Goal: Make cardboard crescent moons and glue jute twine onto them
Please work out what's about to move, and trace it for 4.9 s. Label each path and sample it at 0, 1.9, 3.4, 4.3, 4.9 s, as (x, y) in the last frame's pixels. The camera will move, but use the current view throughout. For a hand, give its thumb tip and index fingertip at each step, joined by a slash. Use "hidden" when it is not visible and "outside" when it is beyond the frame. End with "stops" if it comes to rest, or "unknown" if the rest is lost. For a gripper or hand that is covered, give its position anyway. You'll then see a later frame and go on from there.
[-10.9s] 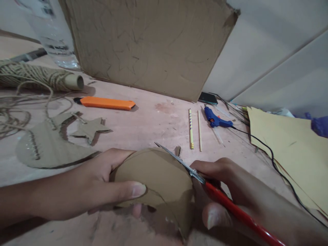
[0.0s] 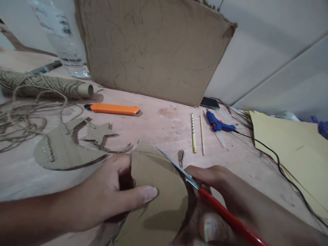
plain cardboard crescent cutout: (159, 195) (157, 203) (159, 191) (162, 198) (164, 206)
red and yellow scissors: (197, 187) (196, 192) (196, 191) (195, 192) (192, 197)
left hand: (163, 204)/(165, 182) (159, 204)/(161, 200) (159, 198)/(167, 195) (157, 223)/(144, 223) outside/(150, 244)
right hand: (189, 245)/(172, 197) outside/(188, 217) (181, 231)/(183, 209) (179, 239)/(188, 220) (171, 245)/(194, 222)

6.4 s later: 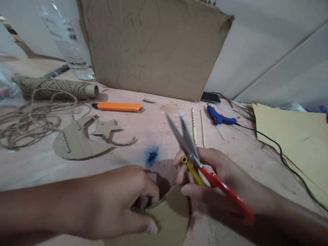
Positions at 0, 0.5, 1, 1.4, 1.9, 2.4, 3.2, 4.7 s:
plain cardboard crescent cutout: (167, 219) (154, 185) (154, 165) (145, 139) (143, 133) (141, 128) (142, 130) (147, 129)
red and yellow scissors: (199, 167) (198, 163) (203, 163) (201, 151) (200, 153) (199, 161) (195, 166) hidden
left hand: (153, 228)/(143, 221) (166, 171)/(160, 156) (158, 161)/(160, 158) (158, 155)/(151, 171) unknown
right hand: (180, 191)/(177, 174) (185, 188)/(178, 171) (180, 177)/(176, 162) (180, 170)/(179, 158) (192, 183)/(194, 180) (192, 200)/(188, 182) (186, 208)/(189, 193) unknown

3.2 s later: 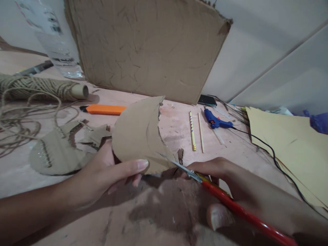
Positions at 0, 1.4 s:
left hand: (156, 167)/(140, 172) (157, 161)/(136, 199)

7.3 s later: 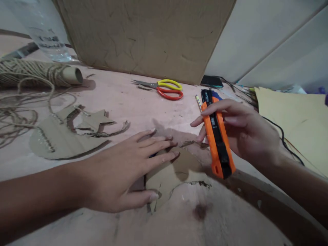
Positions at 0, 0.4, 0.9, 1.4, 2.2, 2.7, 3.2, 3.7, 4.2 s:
plain cardboard crescent cutout: (177, 172) (172, 173) (172, 181) (171, 184) (176, 172) stops
orange utility knife: (217, 135) (215, 147) (212, 167) (196, 152) (176, 154) (173, 161) (181, 112) (159, 123) (158, 148)
left hand: (154, 192)/(179, 154) (157, 204)/(178, 149) (147, 200)/(178, 154) (147, 208)/(177, 158) (161, 161)/(148, 168) (158, 171)/(148, 171) (171, 174)/(159, 172) (173, 139)/(157, 143) (162, 173)/(163, 155)

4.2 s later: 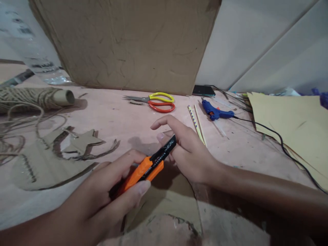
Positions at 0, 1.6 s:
orange utility knife: (145, 171) (147, 179)
left hand: (149, 201)/(151, 179) (149, 186)/(152, 180)
right hand: (160, 144)/(152, 132) (171, 144)/(156, 123)

